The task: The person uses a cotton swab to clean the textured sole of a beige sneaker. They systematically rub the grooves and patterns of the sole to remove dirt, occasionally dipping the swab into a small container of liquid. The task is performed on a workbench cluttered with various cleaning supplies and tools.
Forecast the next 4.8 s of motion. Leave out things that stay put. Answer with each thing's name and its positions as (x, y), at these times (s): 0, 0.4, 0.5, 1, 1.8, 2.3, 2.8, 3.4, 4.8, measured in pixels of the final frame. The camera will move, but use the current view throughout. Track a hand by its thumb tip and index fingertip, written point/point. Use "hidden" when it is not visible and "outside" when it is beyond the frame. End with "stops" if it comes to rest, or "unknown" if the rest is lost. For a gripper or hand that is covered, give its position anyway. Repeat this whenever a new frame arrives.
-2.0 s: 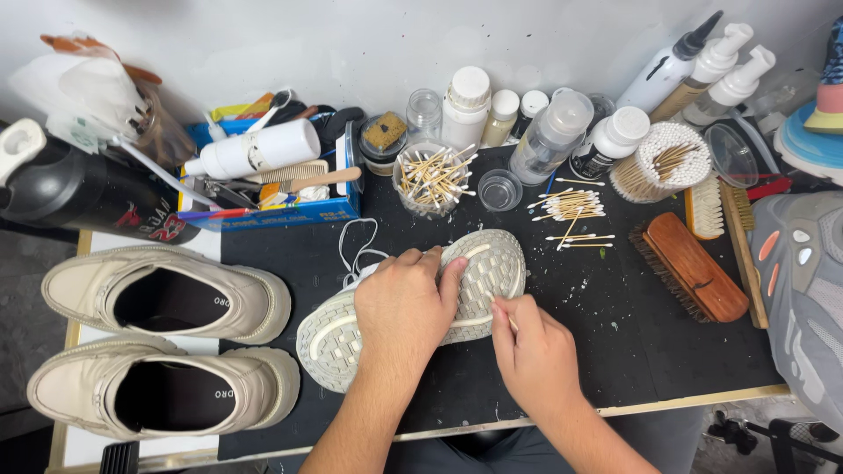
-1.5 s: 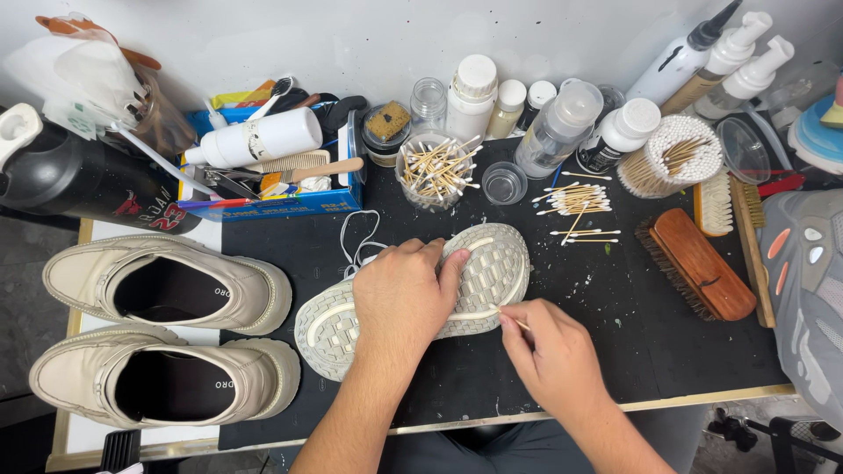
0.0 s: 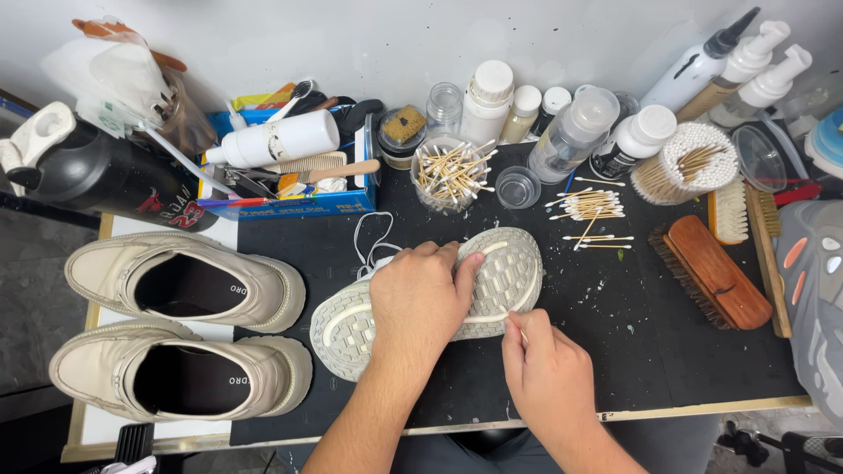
wooden cotton swab: (519, 330) (524, 326) (527, 314) (534, 314) (531, 313) (528, 311) (535, 302) (530, 309) (526, 312)
right hand: (505, 322)/(514, 321) (510, 319)/(518, 316) (516, 316)/(520, 309) (524, 314)/(523, 305) (514, 318)/(517, 308) stops

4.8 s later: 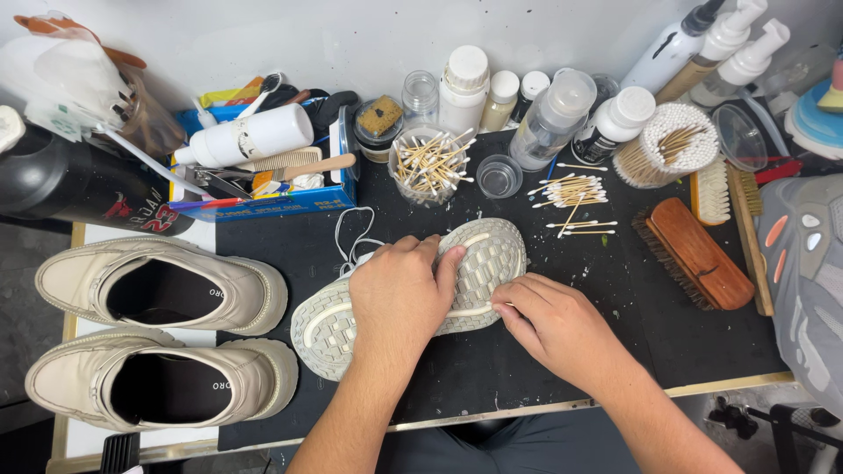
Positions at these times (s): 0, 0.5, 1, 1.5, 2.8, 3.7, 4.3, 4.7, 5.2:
wooden cotton swab: (508, 304) (509, 304) (519, 304) (566, 297) (488, 287) (526, 269) (499, 268) (490, 261) (485, 253)
left hand: (460, 250)/(436, 241) (459, 248)/(435, 240) (458, 247)/(436, 241) (461, 261)/(440, 246) (459, 257)/(437, 250) (442, 267)/(439, 245) stops
right hand: (498, 311)/(501, 299) (499, 312)/(501, 299) (506, 309)/(507, 301) (551, 303)/(575, 264) (489, 300)/(477, 282) (516, 276)/(521, 251) (490, 273)/(489, 268) (484, 268)/(482, 259) (480, 263)/(478, 255)

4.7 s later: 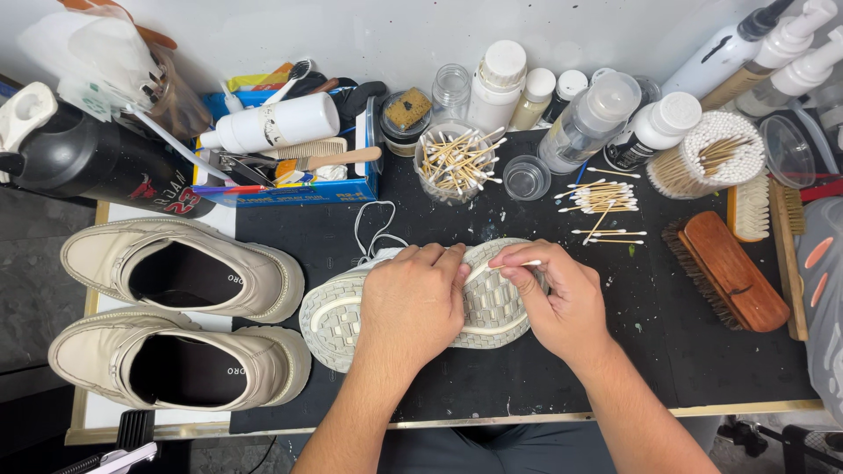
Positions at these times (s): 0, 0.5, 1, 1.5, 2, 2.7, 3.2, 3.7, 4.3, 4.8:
wooden cotton swab: (516, 265) (511, 256) (514, 154) hidden hidden hidden hidden hidden hidden hidden
wooden cotton swab: (616, 241) (616, 241) (616, 241) (623, 239) (612, 255) (540, 182) (559, 226) (501, 264) (497, 268) (492, 258)
right hand: (509, 270)/(508, 262) (505, 265)/(503, 257) (498, 164)/(499, 145) (632, 246)/(637, 235) (623, 258)/(627, 252) (542, 185)/(544, 181) (544, 230)/(556, 224) (493, 274)/(497, 260) (495, 277)/(494, 270) (498, 269)/(494, 263)

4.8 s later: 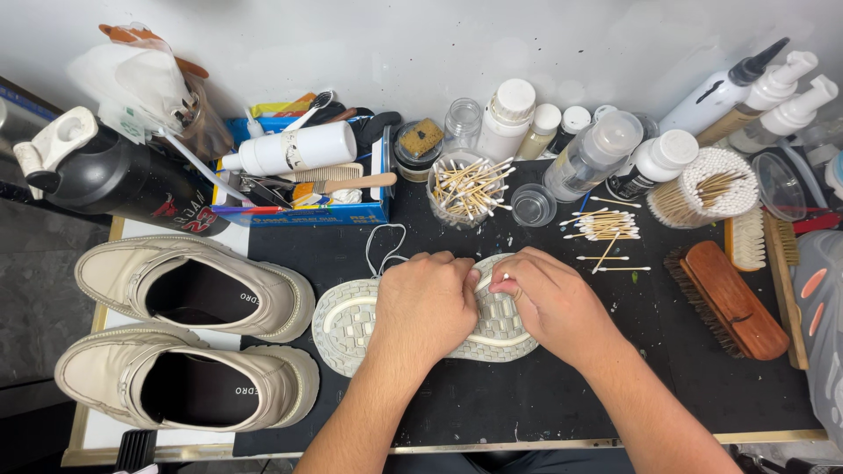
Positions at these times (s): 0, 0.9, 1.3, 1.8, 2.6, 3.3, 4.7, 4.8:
wooden cotton swab: (501, 280) (524, 292) (527, 287) (526, 292) (535, 298) (516, 298) (536, 311) (533, 306)
right hand: (506, 290)/(503, 285) (510, 288)/(520, 289) (514, 286)/(522, 286) (513, 289)/(523, 293) (520, 300)/(530, 296) (514, 300)/(514, 297) (522, 308)/(531, 307) (523, 309)/(531, 307)

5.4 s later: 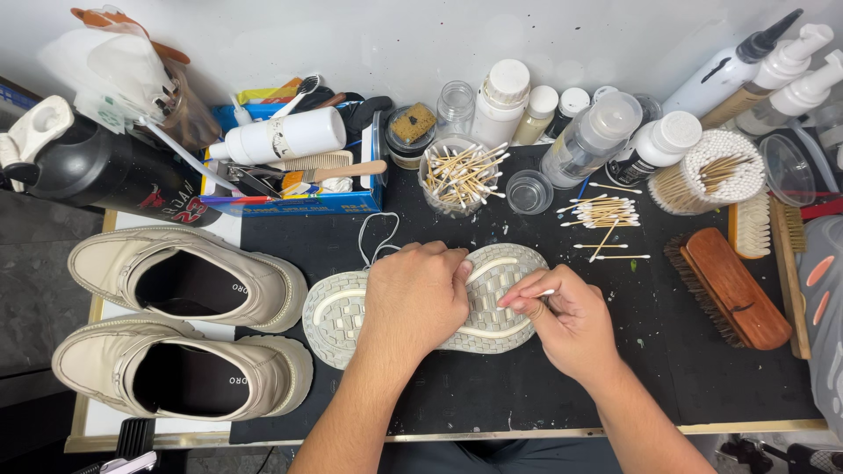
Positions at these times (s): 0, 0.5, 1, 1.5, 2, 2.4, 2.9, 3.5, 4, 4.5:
wooden cotton swab: (528, 299) (533, 296) (531, 300) (525, 302) (533, 298) (518, 307) (507, 310) (515, 318) (551, 222) (542, 190)
right hand: (517, 299)/(526, 297) (524, 295)/(529, 295) (521, 298)/(528, 298) (515, 302)/(525, 304) (520, 301)/(526, 300) (505, 311)/(514, 309) (500, 316)/(507, 314) (507, 321)/(512, 321) (544, 224)/(546, 214) (537, 189)/(542, 180)

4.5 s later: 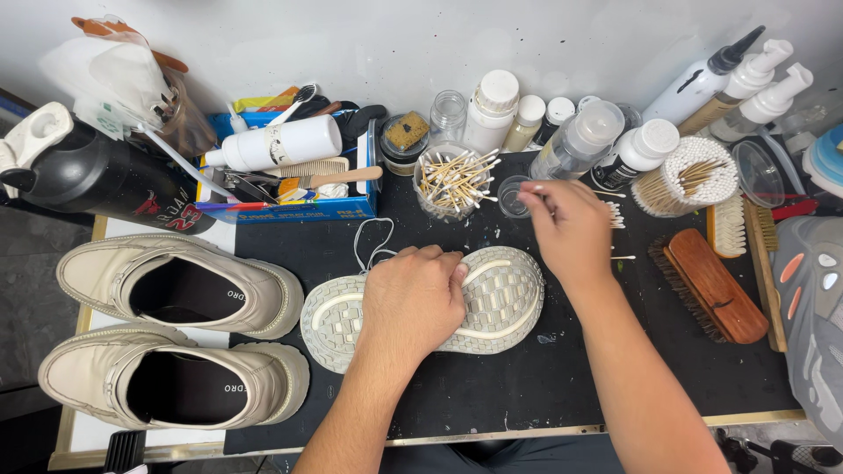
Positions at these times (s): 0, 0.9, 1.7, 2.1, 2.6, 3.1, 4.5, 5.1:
wooden cotton swab: (531, 196) (506, 293) (500, 302) (502, 307) (516, 273) (504, 268) (489, 284) (499, 294)
right hand: (527, 195)/(531, 186) (493, 297)/(497, 293) (492, 304)/(496, 302) (494, 310)/(496, 308) (501, 280)/(506, 274) (490, 277)/(494, 271) (483, 287)/(484, 286) (487, 297)/(493, 295)

